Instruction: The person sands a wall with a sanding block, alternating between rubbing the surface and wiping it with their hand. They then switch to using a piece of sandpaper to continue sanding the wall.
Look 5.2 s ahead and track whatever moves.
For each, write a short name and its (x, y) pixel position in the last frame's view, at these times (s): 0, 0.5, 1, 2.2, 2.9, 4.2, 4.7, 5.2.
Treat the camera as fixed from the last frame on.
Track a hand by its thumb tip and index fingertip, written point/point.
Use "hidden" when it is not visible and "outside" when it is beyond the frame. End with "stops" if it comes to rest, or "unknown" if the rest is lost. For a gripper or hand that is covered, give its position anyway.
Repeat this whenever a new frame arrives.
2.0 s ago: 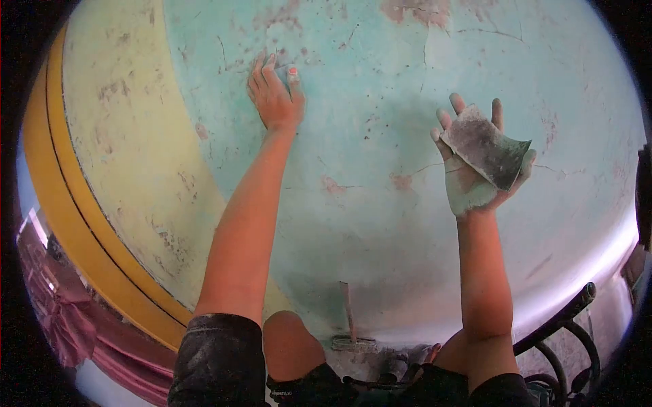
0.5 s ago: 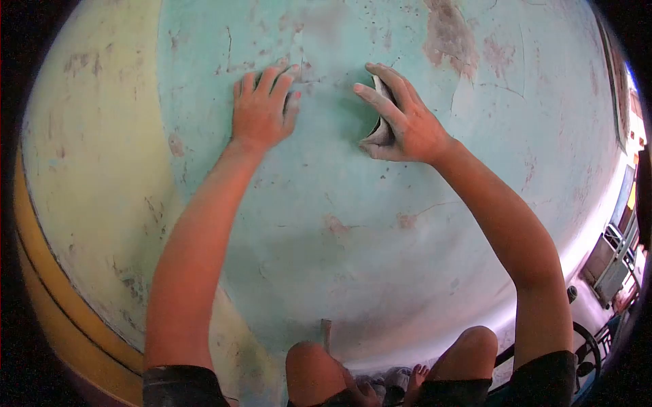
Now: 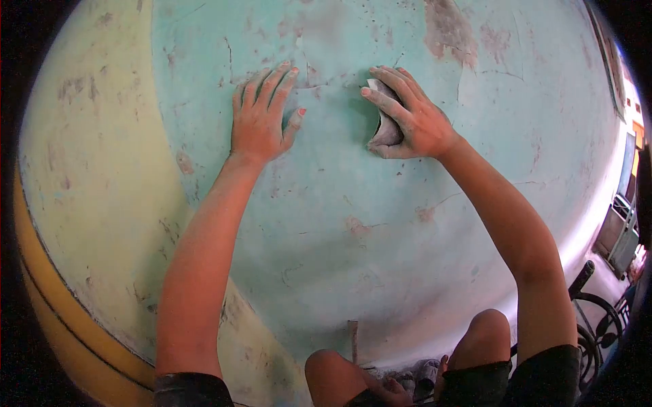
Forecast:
folded gray sandpaper: (385, 120) (382, 120) hidden (347, 169) (358, 183) (398, 242) (383, 271) (381, 266)
left hand: (299, 108)/(293, 69) (294, 114)/(291, 77) (271, 101)/(264, 72) (276, 107)/(270, 80) (277, 107)/(272, 83) stops
right hand: (377, 144)/(358, 91) (376, 140)/(356, 89) (362, 198)/(334, 158) (356, 189)/(317, 160) (363, 187)/(328, 154) (392, 266)/(384, 225) (386, 301)/(356, 274) (378, 291)/(351, 268)

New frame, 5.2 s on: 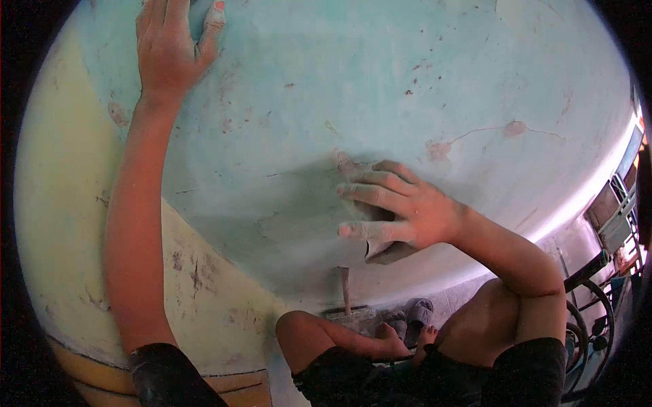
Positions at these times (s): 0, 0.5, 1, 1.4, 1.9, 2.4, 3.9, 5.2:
folded gray sandpaper: (380, 226) (372, 184) (366, 185) (370, 191) (367, 213) (368, 216) (348, 44) (380, 103)
right hand: (374, 257)/(338, 234) (365, 223)/(334, 183) (361, 227)/(329, 187) (365, 230)/(337, 190) (367, 246)/(332, 218) (369, 245)/(340, 222) (364, 46)/(299, 8) (393, 91)/(351, 47)

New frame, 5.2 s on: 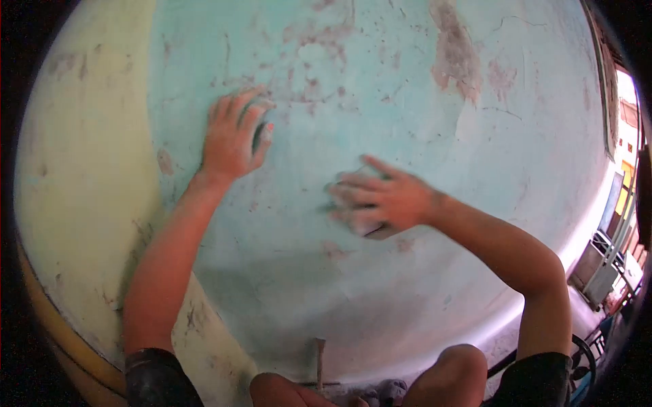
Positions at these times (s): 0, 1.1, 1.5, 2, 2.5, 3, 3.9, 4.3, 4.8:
folded gray sandpaper: (363, 209) (435, 137) (379, 153) (383, 153) (388, 162) (385, 166) (381, 161) (369, 200) (333, 211)
right hand: (373, 200)/(348, 169) (397, 167)/(453, 116) (361, 176)/(380, 126) (366, 173)/(383, 127) (375, 187)/(392, 140) (373, 187)/(388, 146) (370, 177)/(378, 139) (371, 223)/(354, 197) (340, 214)/(324, 187)

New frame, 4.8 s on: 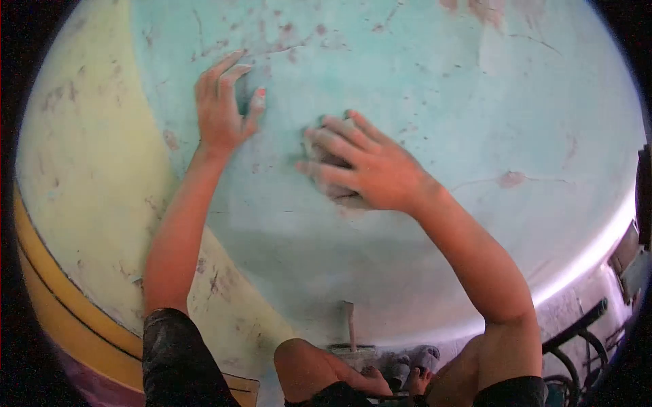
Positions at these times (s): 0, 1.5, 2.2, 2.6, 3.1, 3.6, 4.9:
folded gray sandpaper: (334, 165) (490, 78) (354, 97) (350, 117) (407, 72) (395, 103) hidden
right hand: (347, 168)/(316, 139) (442, 83)/(530, 54) (344, 130)/(339, 73) (354, 125)/(338, 80) (392, 104)/(394, 45) (387, 131)/(382, 82) unknown

